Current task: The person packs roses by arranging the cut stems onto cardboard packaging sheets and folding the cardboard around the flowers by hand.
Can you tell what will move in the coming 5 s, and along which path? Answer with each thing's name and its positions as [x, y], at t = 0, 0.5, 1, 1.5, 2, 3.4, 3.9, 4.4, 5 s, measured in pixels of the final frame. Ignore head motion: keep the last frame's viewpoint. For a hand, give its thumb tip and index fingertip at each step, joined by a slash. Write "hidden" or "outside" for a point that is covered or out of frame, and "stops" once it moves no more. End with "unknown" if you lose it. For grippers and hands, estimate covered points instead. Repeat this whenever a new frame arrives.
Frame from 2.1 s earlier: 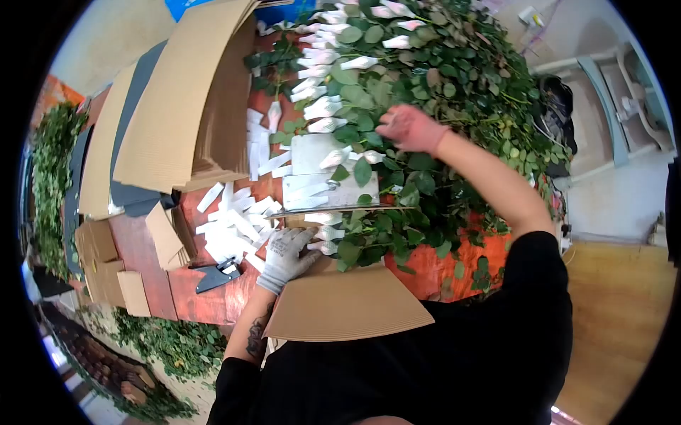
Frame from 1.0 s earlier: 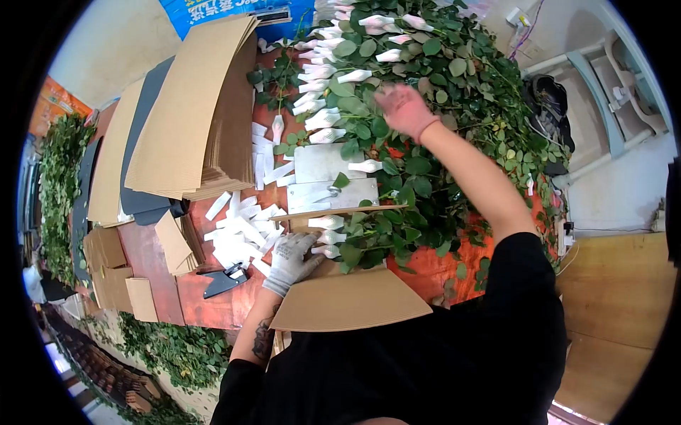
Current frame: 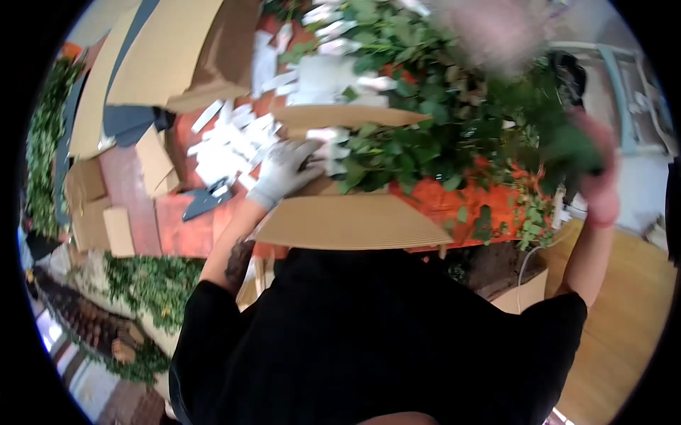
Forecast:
leafy pink rose stem: [553, 117] [367, 179] [359, 181] [346, 185] [344, 186] [340, 187] [344, 188] [342, 189] [336, 186]
white mesh bud sleeve: [490, 27] [320, 187] [330, 180] [319, 185] [314, 186] [303, 188] hidden hidden hidden
white mesh bud sleeve: [332, 167] [332, 167] [332, 167] [332, 167] [332, 167] [317, 168] [316, 173] hidden hidden
left hand: [320, 168]/[317, 146] [310, 174]/[318, 165] [315, 184]/[317, 174] [304, 184]/[303, 180] [298, 185]/[298, 174] [297, 192]/[309, 190] [299, 175]/[299, 169] [257, 173]/[268, 163] [305, 198]/[315, 194]
right hand: [569, 153]/[573, 118] [388, 184]/[393, 186] [372, 188]/[352, 162] [352, 190]/[339, 173] [341, 190]/[338, 176] [338, 177]/[331, 159] [340, 179]/[330, 164] stops

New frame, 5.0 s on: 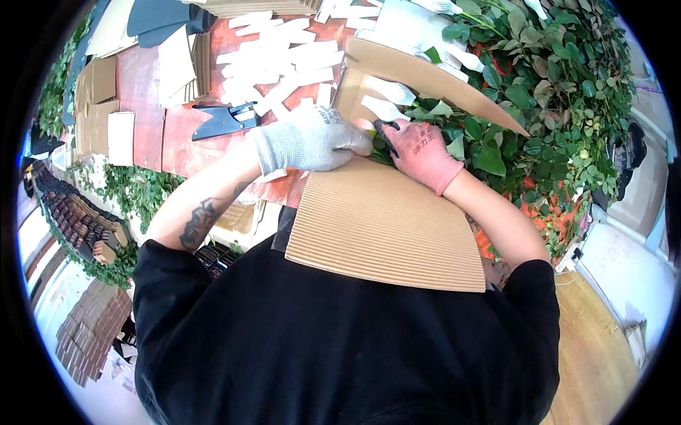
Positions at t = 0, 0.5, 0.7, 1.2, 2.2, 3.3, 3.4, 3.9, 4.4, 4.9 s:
leafy pink rose stem: [385, 155] [391, 157] [392, 156] [401, 160] stops
white mesh bud sleeve: [383, 108] [367, 112] [366, 111] [359, 109] hidden hidden hidden hidden hidden hidden
white mesh bud sleeve: [390, 90] [390, 90] [390, 90] [390, 90] [375, 98] [311, 54] hidden hidden hidden hidden
left hand: [347, 159]/[359, 156] [344, 153]/[360, 144] [346, 153]/[361, 144] [329, 100]/[332, 95] [356, 139]/[369, 127] [306, 73]/[320, 61] [320, 88]/[339, 74] [376, 147]/[395, 103] [370, 146]/[387, 104] [369, 145]/[386, 102]
right hand: [396, 149]/[388, 128] [391, 131]/[386, 107] [397, 135]/[388, 112] [402, 129]/[393, 114] [408, 120]/[402, 98] [403, 120]/[396, 97] [403, 120]/[394, 98] [399, 123]/[400, 104] [540, 159]/[546, 144] [523, 166]/[521, 158]

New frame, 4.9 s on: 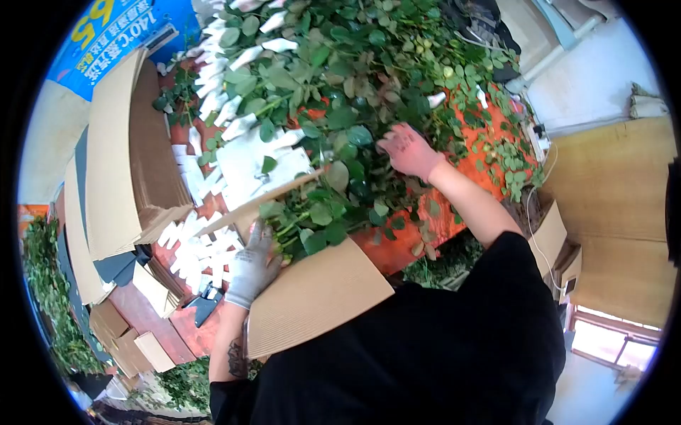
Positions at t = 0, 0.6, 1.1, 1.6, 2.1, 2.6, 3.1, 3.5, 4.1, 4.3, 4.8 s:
leafy pink rose stem: hidden [264, 104] [278, 113] outside outside [321, 205] [282, 213] [272, 205] [274, 205] stops
white mesh bud sleeve: hidden [227, 128] [234, 129] [242, 158] [253, 195] [272, 245] [254, 242] [243, 227] [249, 222] [251, 220] [195, 236]
left hand: [278, 258]/[264, 224] [276, 259]/[265, 226] [279, 259]/[267, 224] [279, 260]/[266, 225] [278, 256]/[266, 227] [279, 259]/[268, 229] [278, 259]/[268, 236] [277, 261]/[269, 237] [244, 229]/[242, 218] [246, 227]/[246, 214] [206, 249]/[203, 242]
right hand: [392, 153]/[386, 150] [361, 121]/[350, 105] [283, 108]/[275, 102] unknown

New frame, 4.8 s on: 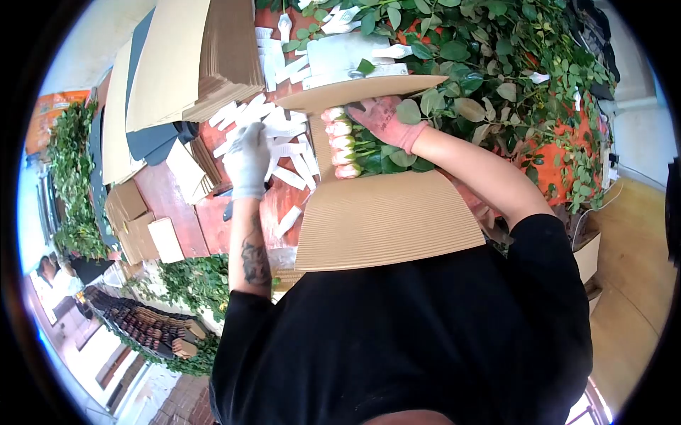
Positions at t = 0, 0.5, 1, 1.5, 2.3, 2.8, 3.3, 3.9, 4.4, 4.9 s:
large corrugated cardboard sheet: [168, 64] [168, 64] [168, 64] [168, 64] [168, 64] [166, 52] [158, 89] [385, 74] [391, 36] [374, 65]
leafy pink rose stem: [364, 113] [363, 113] [379, 109] [379, 109] [379, 109] [379, 109] [379, 109] hidden hidden hidden
left hand: [267, 134]/[265, 127] [345, 161]/[347, 134] [348, 157]/[346, 119] [350, 157]/[346, 117] [173, 137]/[164, 122] [189, 95]/[183, 88] [215, 119]/[191, 85] [328, 148]/[330, 155] [313, 162]/[302, 156] [237, 106]/[234, 91]
right hand: [360, 118]/[348, 108] [359, 118]/[349, 109] [449, 137]/[432, 113] [484, 124]/[486, 106] [440, 162]/[416, 120] [407, 146]/[395, 93] [234, 47]/[221, 38] [431, 136]/[432, 113] [368, 170]/[347, 157] [380, 168]/[359, 152]

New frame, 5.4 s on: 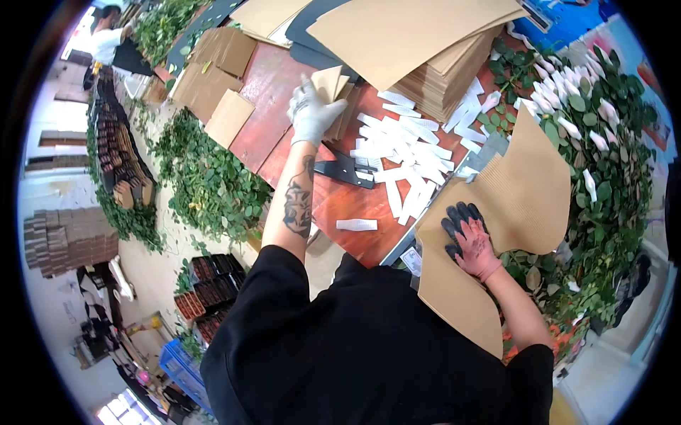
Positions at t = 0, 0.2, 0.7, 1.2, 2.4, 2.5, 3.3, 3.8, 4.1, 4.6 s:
large corrugated cardboard sheet: [516, 197] [516, 200] [514, 196] [507, 191] [502, 200] [502, 199] [503, 199] [506, 197] stops
small cardboard insert: [326, 85] [307, 92] [476, 225] [452, 222] [460, 228] [460, 227] [458, 225] [463, 227] [460, 229] [457, 228]
left hand: [341, 104]/[302, 76] [329, 123]/[311, 88] [464, 218]/[474, 206] [433, 210]/[426, 206] [433, 222]/[425, 218] [432, 221]/[425, 218] [433, 221]/[423, 217] [449, 245]/[437, 222] [443, 248]/[432, 227] [459, 290]/[462, 269]
right hand: [454, 255]/[455, 232] [449, 249]/[450, 221] [454, 249]/[460, 217] [463, 235]/[470, 213] [477, 233]/[480, 231] [477, 232]/[480, 232] [467, 233]/[482, 231] [470, 230]/[486, 228] [459, 254]/[473, 223] [455, 255]/[467, 220]

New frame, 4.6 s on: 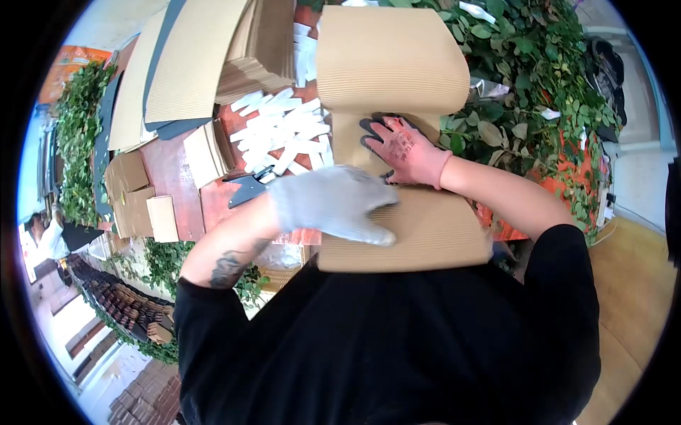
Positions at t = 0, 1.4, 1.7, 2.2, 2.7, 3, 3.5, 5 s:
corrugated cardboard wrapping sheet: [410, 232] [389, 206] stops
large corrugated cardboard sheet: [388, 85] [388, 76] [390, 78] [387, 69] [389, 77] stops
bunch of sleeved roses: hidden outside outside outside hidden hidden [497, 149] [443, 154]
left hand: [383, 215]/[379, 190] [347, 19]/[341, 17] [352, 24]/[342, 16] [337, 22]/[331, 16] [281, 5]/outside [230, 22]/[220, 12] [271, 135]/[282, 111] [393, 150]/[390, 121]

